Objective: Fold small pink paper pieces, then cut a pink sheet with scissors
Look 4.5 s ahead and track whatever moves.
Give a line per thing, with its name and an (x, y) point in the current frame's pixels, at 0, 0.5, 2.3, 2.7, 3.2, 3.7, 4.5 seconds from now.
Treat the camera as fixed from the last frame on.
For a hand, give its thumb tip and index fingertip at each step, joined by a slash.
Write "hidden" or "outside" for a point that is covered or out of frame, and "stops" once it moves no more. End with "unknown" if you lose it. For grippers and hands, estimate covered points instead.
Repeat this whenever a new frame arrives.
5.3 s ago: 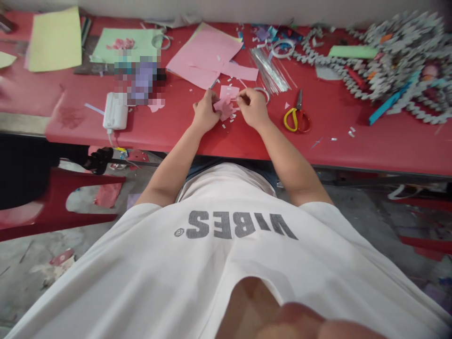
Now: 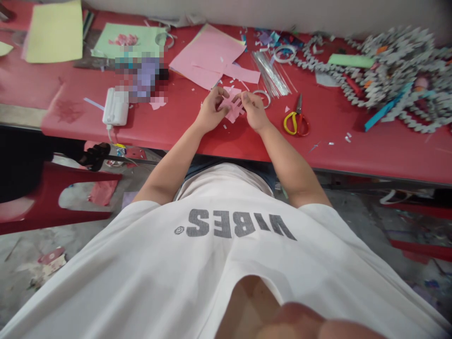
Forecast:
right hand: (244, 94)/(232, 106) (244, 93)/(232, 105) (242, 98)/(230, 107) (241, 98)/(230, 108) (240, 98)/(230, 110) (240, 97)/(230, 107) (253, 88)/(231, 97)

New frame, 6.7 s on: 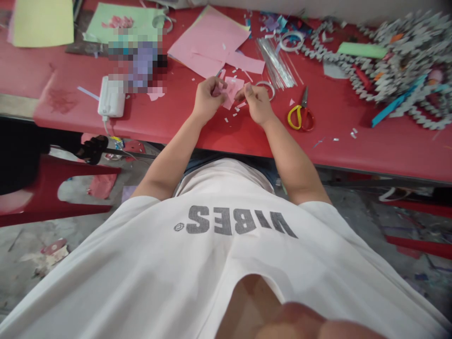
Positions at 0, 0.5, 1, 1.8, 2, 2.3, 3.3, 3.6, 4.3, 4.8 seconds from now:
left hand: (229, 93)/(223, 90) (230, 90)/(222, 90) (232, 90)/(223, 90) (232, 86)/(222, 92) (232, 89)/(222, 90) (232, 88)/(224, 89) (234, 90)/(225, 90) (233, 91)/(222, 93) (244, 80)/(223, 95) (234, 83)/(218, 95)
right hand: (243, 88)/(231, 100) (242, 85)/(232, 101) (236, 86)/(239, 96) (233, 87)/(237, 93) (235, 87)/(237, 91) (234, 89)/(237, 94) (228, 91)/(241, 101) (233, 90)/(240, 97) (232, 87)/(239, 89) (246, 84)/(237, 97)

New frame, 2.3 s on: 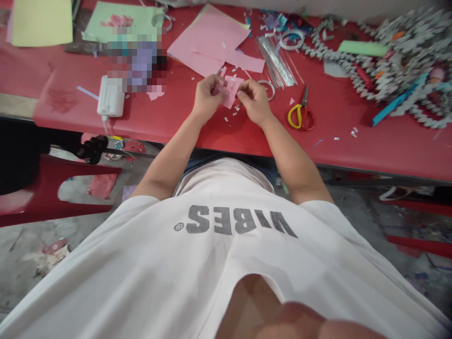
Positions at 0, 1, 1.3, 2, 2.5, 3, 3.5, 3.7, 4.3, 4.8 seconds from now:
left hand: (232, 87)/(224, 88) (234, 89)/(225, 89) (232, 90)/(221, 92) (244, 79)/(223, 94) (234, 82)/(218, 94) (226, 93)/(221, 87) (231, 87)/(220, 89) (234, 87)/(219, 90) (236, 85)/(217, 93) (234, 90)/(223, 89)
right hand: (234, 88)/(237, 93) (227, 90)/(241, 100) (232, 89)/(240, 96) (232, 86)/(238, 88) (245, 83)/(237, 96) (244, 79)/(239, 97) (243, 83)/(239, 100) (248, 80)/(239, 100) (241, 81)/(237, 98) (240, 79)/(238, 97)

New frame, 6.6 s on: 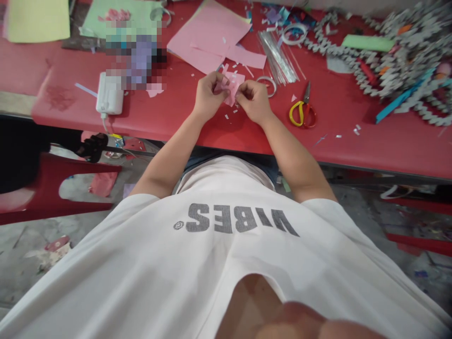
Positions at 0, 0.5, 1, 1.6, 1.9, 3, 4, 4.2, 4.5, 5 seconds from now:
right hand: (228, 91)/(238, 97) (228, 94)/(238, 97) (226, 92)/(239, 95) (230, 91)/(240, 99) (228, 91)/(242, 96) (229, 87)/(240, 94) (232, 88)/(240, 91) (236, 83)/(242, 89) (240, 83)/(244, 85) (238, 79)/(245, 84)

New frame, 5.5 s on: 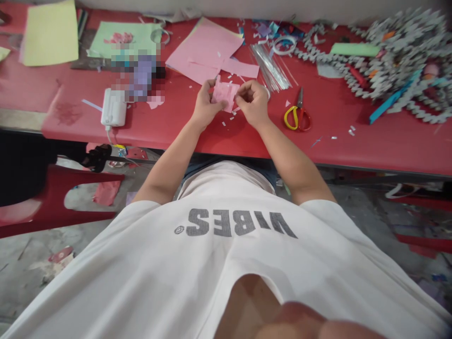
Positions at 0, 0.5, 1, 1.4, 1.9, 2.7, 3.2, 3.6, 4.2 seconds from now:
left hand: (233, 102)/(226, 85) (230, 102)/(224, 89) (233, 99)/(227, 90) (231, 99)/(223, 91) (230, 98)/(220, 89) (226, 89)/(227, 97) (229, 90)/(225, 95) (231, 88)/(228, 96) (233, 92)/(227, 98)
right hand: (229, 90)/(238, 94) (234, 97)/(236, 95) (235, 98)/(235, 95) (230, 98)/(234, 95) (226, 97)/(233, 96) (234, 96)/(234, 94) (234, 98)/(231, 97) (227, 94)/(230, 97) (226, 96)/(230, 98)

